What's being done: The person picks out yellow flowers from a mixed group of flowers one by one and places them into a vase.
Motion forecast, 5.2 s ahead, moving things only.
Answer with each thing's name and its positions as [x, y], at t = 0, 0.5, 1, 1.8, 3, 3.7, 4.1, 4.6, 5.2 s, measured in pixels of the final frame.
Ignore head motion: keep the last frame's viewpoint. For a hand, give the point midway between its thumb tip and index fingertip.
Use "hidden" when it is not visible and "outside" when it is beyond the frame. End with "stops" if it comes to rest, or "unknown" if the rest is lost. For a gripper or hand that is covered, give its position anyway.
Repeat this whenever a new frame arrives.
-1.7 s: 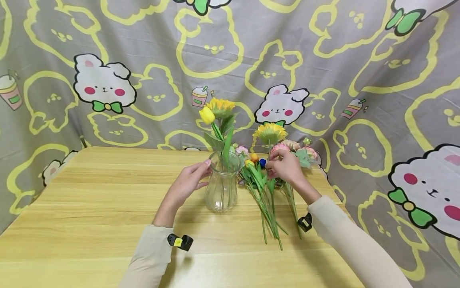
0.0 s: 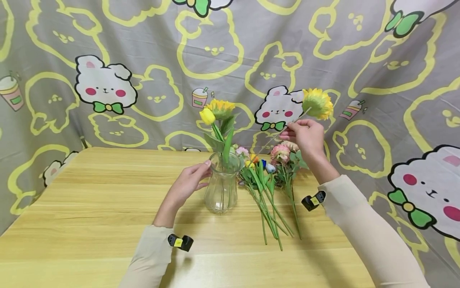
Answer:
yellow sunflower: [311, 109] [306, 99] [274, 105] [229, 116] [231, 128] [234, 127] [238, 126] stops
right hand: [290, 122] [282, 117] [255, 130] [224, 146] [224, 156] [230, 154] [233, 152] [248, 150] [265, 165]

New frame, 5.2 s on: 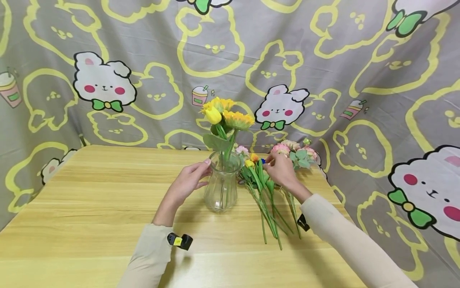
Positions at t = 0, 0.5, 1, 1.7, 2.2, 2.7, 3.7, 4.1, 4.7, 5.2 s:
orange-yellow tulip: [264, 186] [264, 186] [264, 185] [264, 185] [266, 183] [269, 173] [269, 163] [272, 156] [280, 141] [284, 127]
right hand: [265, 165] [267, 182] [270, 191] [270, 193] [272, 188] [269, 174] [269, 165] [271, 160] [278, 143] [283, 128]

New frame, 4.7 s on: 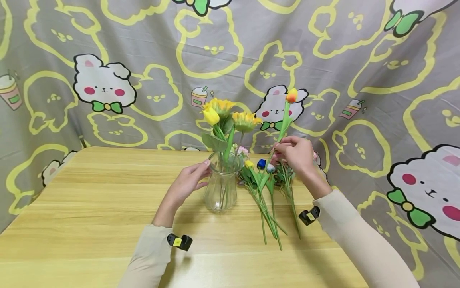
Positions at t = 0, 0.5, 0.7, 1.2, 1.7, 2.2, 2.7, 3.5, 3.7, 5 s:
orange-yellow tulip: [279, 142] [283, 128] [283, 122] [278, 117] [265, 122] [240, 137] [230, 148] [220, 151] [220, 152] [225, 148]
right hand: [277, 144] [282, 129] [280, 124] [273, 120] [260, 127] [236, 144] [227, 154] [224, 155] [222, 159] [219, 161]

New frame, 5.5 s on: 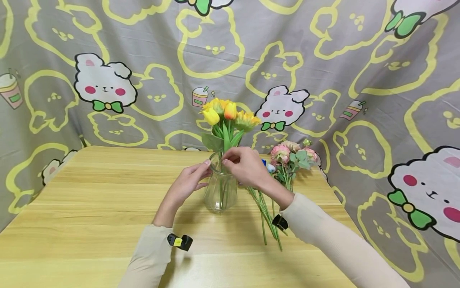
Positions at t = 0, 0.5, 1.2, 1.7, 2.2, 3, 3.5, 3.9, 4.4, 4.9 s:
yellow tulip: [262, 196] [262, 196] [262, 196] [262, 196] [263, 195] [268, 191] [268, 183] [268, 174] [268, 165] [271, 156]
right hand: [223, 161] [249, 152] [260, 180] [263, 195] [263, 196] [268, 193] [268, 186] [266, 176] [266, 167] [269, 158]

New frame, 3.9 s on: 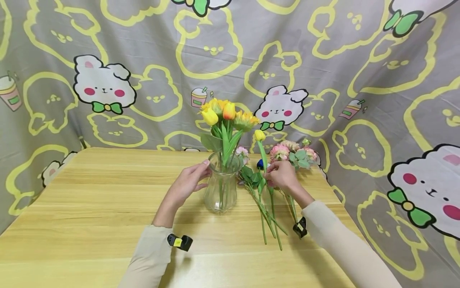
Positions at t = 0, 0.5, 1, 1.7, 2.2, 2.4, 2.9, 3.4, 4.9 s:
yellow tulip: [267, 174] [266, 165] [269, 156] [277, 138] [282, 125] [278, 124] [258, 136] [246, 149] [239, 158]
right hand: [266, 176] [265, 167] [268, 158] [277, 135] [281, 124] [275, 124] [255, 137] [244, 150] [239, 158]

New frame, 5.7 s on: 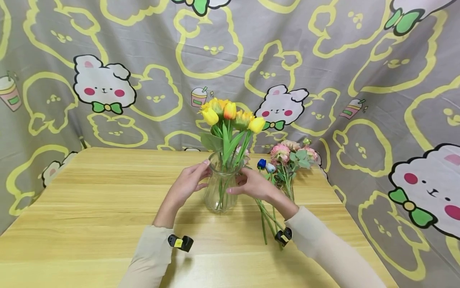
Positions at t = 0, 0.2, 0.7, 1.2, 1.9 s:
yellow sunflower: [242, 123] [242, 123] [242, 120] [241, 117] [240, 112]
orange-yellow tulip: [227, 152] [227, 152] [226, 149] [226, 146] [226, 141]
yellow tulip: [239, 158] [239, 158] [239, 154] [238, 152] [236, 146]
clear glass vase: [222, 185] [222, 185] [222, 181] [222, 177] [222, 171]
left hand: [211, 163] [211, 162] [206, 166] [209, 173] [210, 166]
right hand: [228, 181] [230, 181] [230, 177] [231, 175] [232, 173]

